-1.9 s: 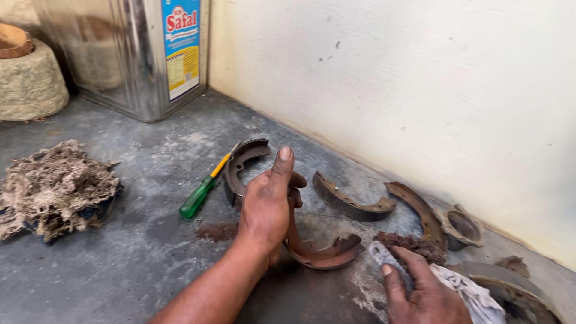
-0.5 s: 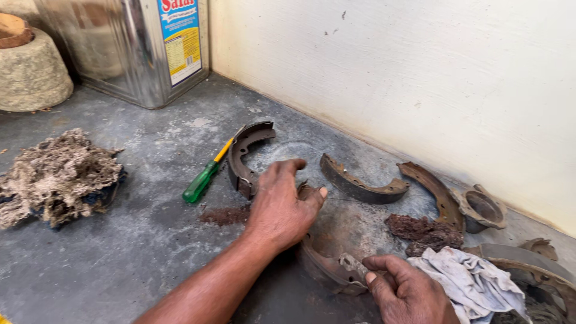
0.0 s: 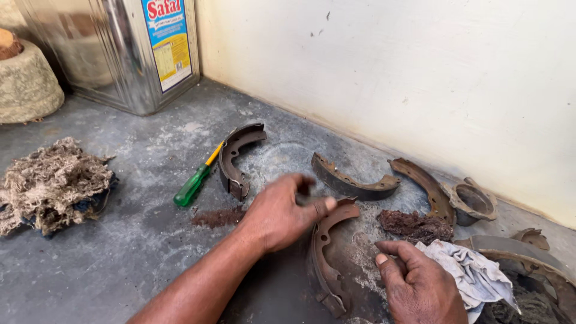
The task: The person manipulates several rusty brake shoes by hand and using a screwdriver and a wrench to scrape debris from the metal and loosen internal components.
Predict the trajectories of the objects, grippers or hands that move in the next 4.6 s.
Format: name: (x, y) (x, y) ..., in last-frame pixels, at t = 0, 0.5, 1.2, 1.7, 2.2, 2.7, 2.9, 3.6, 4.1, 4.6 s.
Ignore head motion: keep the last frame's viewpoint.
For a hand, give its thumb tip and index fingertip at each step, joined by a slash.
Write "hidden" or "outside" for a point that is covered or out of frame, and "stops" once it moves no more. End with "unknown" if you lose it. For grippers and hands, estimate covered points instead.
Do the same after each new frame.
rusty reddish-brown brake shoe: (319, 252) (328, 234) (360, 228) (354, 231) (343, 224) (340, 221) (340, 220) (336, 217) stops
small flat metal scraper blade: (394, 261) (398, 251) (390, 264) (395, 244) (354, 245) (356, 239) (349, 237) (335, 231) (333, 224) (335, 229)
left hand: (333, 205)/(308, 183) (330, 252)/(315, 206) (300, 219)/(305, 200) (299, 210)/(307, 200) (300, 209)/(312, 202) (299, 210)/(312, 203) (299, 207)/(310, 202) (298, 208)/(309, 201) (303, 207)/(313, 203) (299, 208)/(307, 201)
right hand: (377, 254)/(382, 248) (371, 253)/(394, 224) (373, 279)/(391, 282) (398, 265)/(418, 232) (369, 261)/(362, 249) (375, 268)/(371, 252) (361, 257)/(361, 236) (348, 246)/(340, 228) (348, 238)/(347, 226) (342, 241)/(339, 227)

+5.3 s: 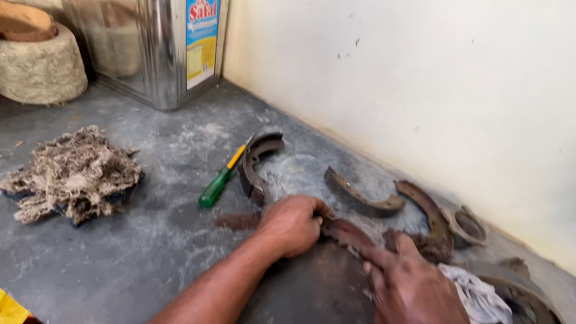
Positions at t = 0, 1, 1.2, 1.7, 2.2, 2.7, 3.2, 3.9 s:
rusty reddish-brown brake shoe: (357, 238) (357, 237) (354, 234) (350, 234) (355, 233) (353, 234) (352, 232) (346, 234)
small flat metal scraper blade: (356, 252) (352, 249) (348, 247) (349, 248) (349, 244) (347, 247) (342, 243) (337, 243)
right hand: (367, 264)/(358, 247) (361, 263)/(358, 250) (362, 267)/(357, 256) (368, 268)/(364, 257) (362, 258)/(348, 234) (357, 261)/(353, 245) (351, 261)/(352, 250) (343, 255)/(343, 247)

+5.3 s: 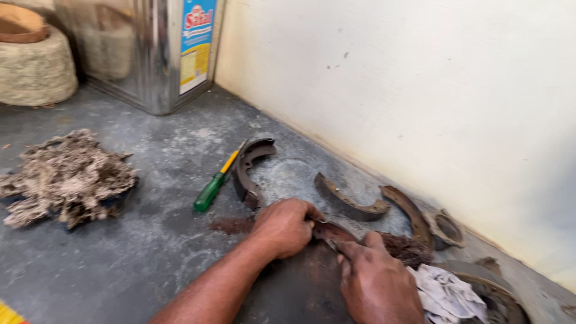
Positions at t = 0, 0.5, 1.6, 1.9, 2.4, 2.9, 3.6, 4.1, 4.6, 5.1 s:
small flat metal scraper blade: (333, 245) hidden (327, 243) (328, 241) (335, 249) (333, 246) (334, 247) (353, 247) (336, 246) (340, 245)
left hand: (308, 226)/(318, 218) (305, 225)/(313, 220) (307, 225)/(317, 219) (310, 224)/(319, 219) (309, 227)/(315, 219) (306, 224)/(313, 218) (317, 247)/(314, 228) (316, 243)/(314, 230) (319, 246)/(315, 231) (317, 246)/(312, 235)
right hand: (340, 259)/(338, 245) (334, 249)/(340, 243) (333, 255)/(335, 253) (337, 256)/(338, 253) (343, 265)/(342, 248) (341, 262)/(342, 254) (341, 263)/(341, 253) (357, 254)/(358, 246) (339, 257)/(342, 243) (342, 254)/(341, 237)

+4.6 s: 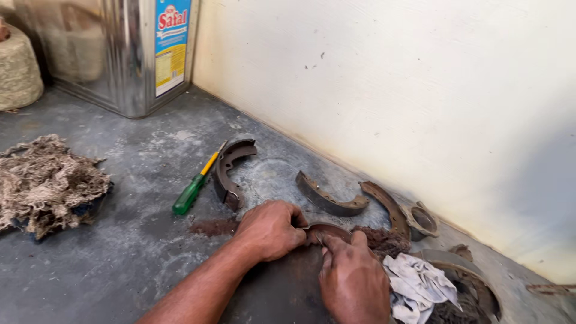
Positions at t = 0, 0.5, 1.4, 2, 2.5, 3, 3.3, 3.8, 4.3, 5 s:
small flat metal scraper blade: (322, 240) (326, 239) hidden hidden (328, 247) (325, 247) (330, 243) (328, 245) (334, 247) (345, 247)
right hand: (326, 251)/(328, 238) (328, 248)/(327, 231) (344, 253)/(345, 243) (347, 256)/(347, 246) (335, 264)/(335, 249) (335, 262)/(334, 249) (339, 255)/(339, 245) (337, 258)/(337, 245) (342, 260)/(343, 250) (351, 265)/(354, 257)

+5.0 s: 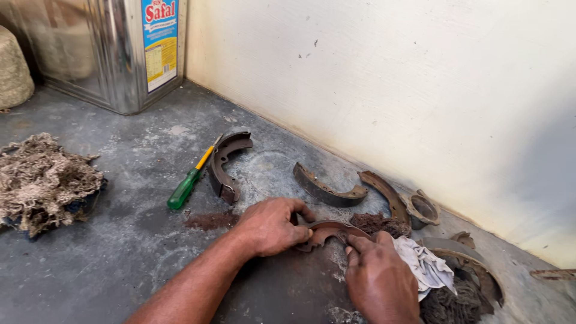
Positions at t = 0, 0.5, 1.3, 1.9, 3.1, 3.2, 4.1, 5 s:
small flat metal scraper blade: (344, 238) (341, 239) (336, 243) (338, 242) hidden hidden (332, 237) (337, 245)
left hand: (306, 236)/(308, 221) (314, 238)/(312, 223) (314, 240)/(317, 221) (312, 242)/(314, 221) (313, 242)/(316, 222) (314, 241)/(314, 223) (317, 241)/(316, 222) (319, 241)/(316, 221)
right hand: (351, 255)/(354, 247) (355, 249)/(357, 239) (342, 252)/(339, 237) (342, 256)/(344, 243) (351, 247)/(348, 239) (333, 250)/(332, 236) (341, 250)/(335, 234) (348, 247)/(346, 242)

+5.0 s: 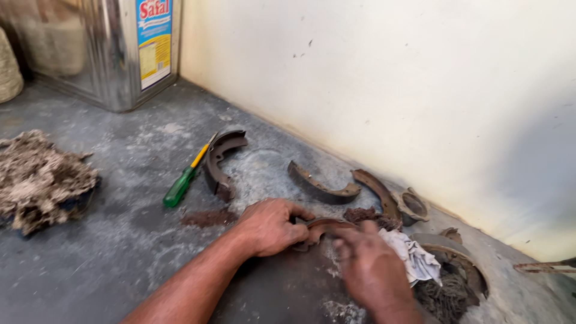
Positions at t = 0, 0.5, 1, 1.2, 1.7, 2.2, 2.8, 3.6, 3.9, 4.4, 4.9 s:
rusty reddish-brown brake shoe: (327, 225) (324, 230) (325, 229) (323, 228) (316, 226) (320, 227) (319, 228) (317, 227) (317, 229) (317, 229) (299, 248)
small flat metal scraper blade: (329, 241) (331, 245) (397, 262) (376, 254) (321, 231) (321, 234) (322, 239) (333, 234) (335, 236) hidden hidden
left hand: (311, 238)/(308, 218) (304, 235)/(299, 225) (298, 237)/(300, 210) (296, 231)/(299, 222) (299, 232)/(311, 221) (300, 234)/(310, 225) (299, 234)/(310, 224) (298, 232)/(308, 222) (298, 234)/(305, 222) (302, 233)/(312, 224) (308, 240)/(290, 235)
right hand: (338, 243)/(337, 238) (334, 256)/(334, 245) (399, 275)/(402, 263) (366, 262)/(365, 251) (324, 248)/(326, 235) (340, 244)/(339, 234) (332, 253)/(328, 240) (338, 245)/(338, 236) (341, 249)/(341, 237) (337, 256)/(331, 230) (332, 247)/(323, 236)

